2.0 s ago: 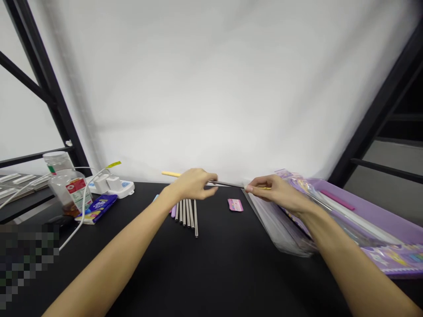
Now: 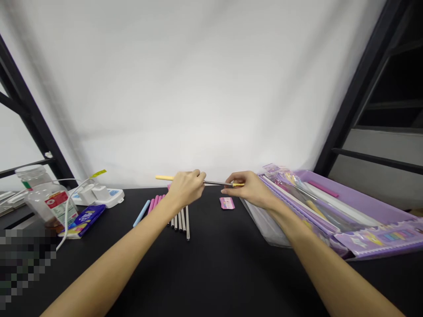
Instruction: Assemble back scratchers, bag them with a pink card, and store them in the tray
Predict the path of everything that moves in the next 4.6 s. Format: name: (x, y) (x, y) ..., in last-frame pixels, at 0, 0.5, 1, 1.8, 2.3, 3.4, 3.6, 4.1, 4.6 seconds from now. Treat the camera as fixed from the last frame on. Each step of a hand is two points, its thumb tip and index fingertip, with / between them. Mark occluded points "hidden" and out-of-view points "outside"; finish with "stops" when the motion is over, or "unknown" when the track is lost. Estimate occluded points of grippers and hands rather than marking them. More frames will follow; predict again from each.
yellow telescopic back scratcher: (200, 181) (209, 184) (189, 181) (176, 167) (161, 169) (204, 179) (218, 179) (228, 185) (211, 184)
left hand: (198, 182)/(198, 183) (197, 183)/(196, 185) (191, 180)/(190, 183) (174, 166)/(173, 169) (189, 170)/(190, 174) (194, 177)/(198, 175) (204, 175)/(206, 174) (217, 186)/(212, 184) (207, 184)/(200, 188)
right hand: (222, 193)/(227, 191) (216, 195)/(221, 193) (226, 191)/(228, 192) (247, 187)/(254, 188) (244, 187)/(253, 187) (229, 192)/(238, 191) (230, 188)/(238, 189) (243, 171)/(245, 179) (275, 205)/(267, 201)

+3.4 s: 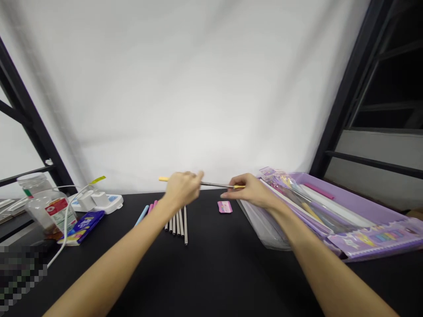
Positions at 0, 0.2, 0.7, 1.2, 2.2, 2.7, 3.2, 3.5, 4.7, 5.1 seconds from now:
yellow telescopic back scratcher: (202, 183) (215, 183) (226, 189) (209, 189) (202, 195) (204, 200) (202, 193) (203, 190) (227, 182) (240, 180)
clear plastic bag: hidden hidden hidden (262, 217) (251, 204) (243, 195) (249, 190) (248, 184) (256, 177) (252, 177)
left hand: (193, 182)/(196, 180) (202, 180)/(204, 179) (214, 190)/(210, 188) (204, 189)/(199, 192) (197, 192)/(188, 200) (200, 197)/(188, 206) (200, 197)/(190, 202) (199, 195)/(192, 199) (215, 185)/(211, 197) (216, 195)/(213, 195)
right hand: (226, 196)/(235, 195) (227, 192)/(235, 193) (239, 176)/(242, 183) (272, 209)/(265, 205) (239, 193)/(243, 175) (234, 181)/(247, 187) (240, 173)/(251, 183) (243, 171)/(253, 180) (237, 172)/(236, 172) (235, 175)/(236, 171)

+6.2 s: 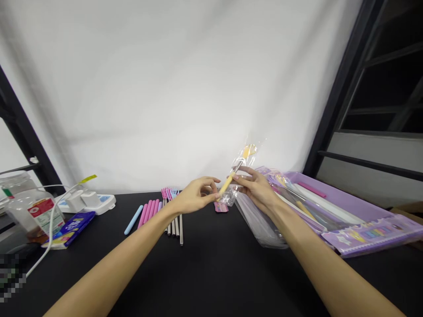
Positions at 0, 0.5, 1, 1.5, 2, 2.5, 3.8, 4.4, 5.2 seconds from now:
yellow telescopic back scratcher: (233, 173) (225, 186) (219, 230) (208, 252) (205, 255) (205, 256) (197, 262) (201, 260) (201, 257)
clear plastic bag: (238, 173) (229, 182) (224, 235) (212, 253) (210, 255) (209, 255) (201, 263) (203, 262) (204, 258)
small pink card: (221, 207) (221, 207) (221, 207) (220, 206) (221, 205) (226, 189) (225, 200) (224, 200) (211, 195)
left hand: (223, 194)/(217, 198) (230, 208)/(217, 198) (212, 184)/(206, 175) (208, 206)/(209, 184) (208, 212)/(210, 188) (209, 212)/(211, 187) (215, 217)/(225, 183) (219, 216)/(222, 178) (212, 209)/(213, 174)
right hand: (234, 176)/(234, 169) (224, 188)/(223, 180) (218, 218)/(217, 220) (220, 213)/(215, 199) (220, 210)/(216, 198) (222, 196)/(219, 186) (223, 210)/(223, 198) (222, 190)/(221, 192) (216, 191)/(216, 195)

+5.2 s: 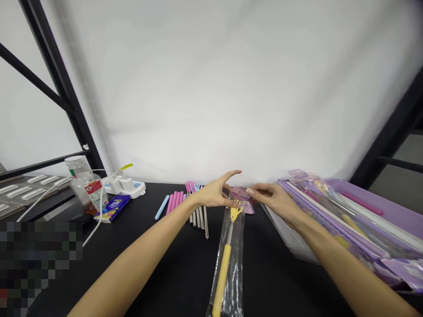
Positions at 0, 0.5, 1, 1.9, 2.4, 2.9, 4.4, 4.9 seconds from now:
yellow telescopic back scratcher: (227, 254) (222, 246) (225, 231) (310, 190) (351, 211) (358, 209) (350, 215) (332, 212)
clear plastic bag: (231, 255) (226, 246) (227, 234) (312, 191) (351, 210) (359, 206) (350, 213) (330, 209)
small pink card: (240, 194) (234, 189) (221, 177) (270, 148) (305, 170) (321, 160) (303, 174) (296, 175)
left hand: (241, 209)/(242, 172) (232, 203)/(235, 184) (224, 188)/(220, 177) (249, 185)/(246, 177) (322, 222)/(327, 213) (319, 211)/(317, 199) (276, 196)/(279, 195) (185, 187)/(185, 185)
right hand: (246, 191)/(244, 195) (235, 186)/(239, 188) (227, 195)/(239, 202) (300, 190)/(305, 194) (346, 210)/(356, 214) (354, 202)/(363, 212) (329, 193)/(325, 189) (209, 209)/(210, 205)

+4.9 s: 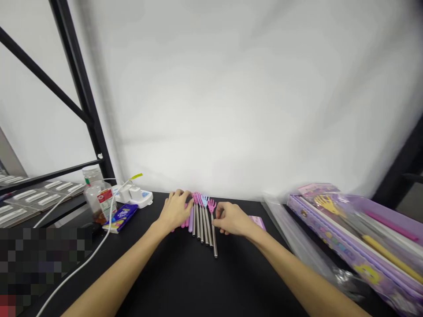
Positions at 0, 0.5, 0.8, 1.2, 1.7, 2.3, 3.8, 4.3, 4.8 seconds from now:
metal rod with pink claw: (213, 227) (222, 221) (225, 223) (230, 219) (231, 218) (232, 217) (254, 188) (257, 193) (253, 193)
pink handle grip: (176, 216) (176, 216) (176, 216) (176, 216) (176, 216) (176, 216) (199, 203) (205, 202) (197, 197)
left hand: (192, 198)/(192, 196) (172, 211)/(173, 209) (175, 210)/(175, 213) (177, 214)/(173, 218) (174, 212)/(177, 204) (174, 204)/(176, 198) (204, 202)/(205, 200) (211, 205)/(213, 199) (204, 201)/(207, 194)
right hand: (217, 223)/(219, 218) (220, 219)/(220, 209) (223, 222)/(222, 211) (229, 217)/(227, 211) (230, 217)/(227, 211) (230, 215)/(227, 210) (248, 188)/(248, 188) (245, 192)/(243, 192) (247, 191)/(245, 190)

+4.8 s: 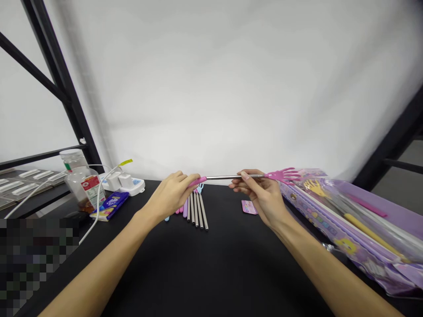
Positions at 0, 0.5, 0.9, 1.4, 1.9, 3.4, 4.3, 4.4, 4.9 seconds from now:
metal rod with pink claw: (250, 177) (254, 180) (253, 183) (247, 186) (239, 194) (218, 189) (204, 183) (195, 186) (180, 177)
pink handle grip: (192, 183) (197, 188) (200, 193) (207, 199) (201, 197) (158, 187) (114, 175) (101, 183) (61, 165)
left hand: (199, 186)/(201, 180) (203, 192)/(209, 185) (208, 196)/(213, 196) (216, 199)/(217, 203) (209, 200)/(209, 197) (201, 191)/(206, 186) (200, 182)/(201, 182) (201, 184)/(202, 183) (192, 178)/(191, 178)
right hand: (243, 175)/(241, 174) (246, 178)/(244, 182) (241, 184)/(240, 186) (236, 187)/(231, 185) (239, 194)/(237, 201) (243, 190)/(243, 195) (251, 186)/(249, 191) (249, 186)/(247, 192) (260, 184)/(258, 190)

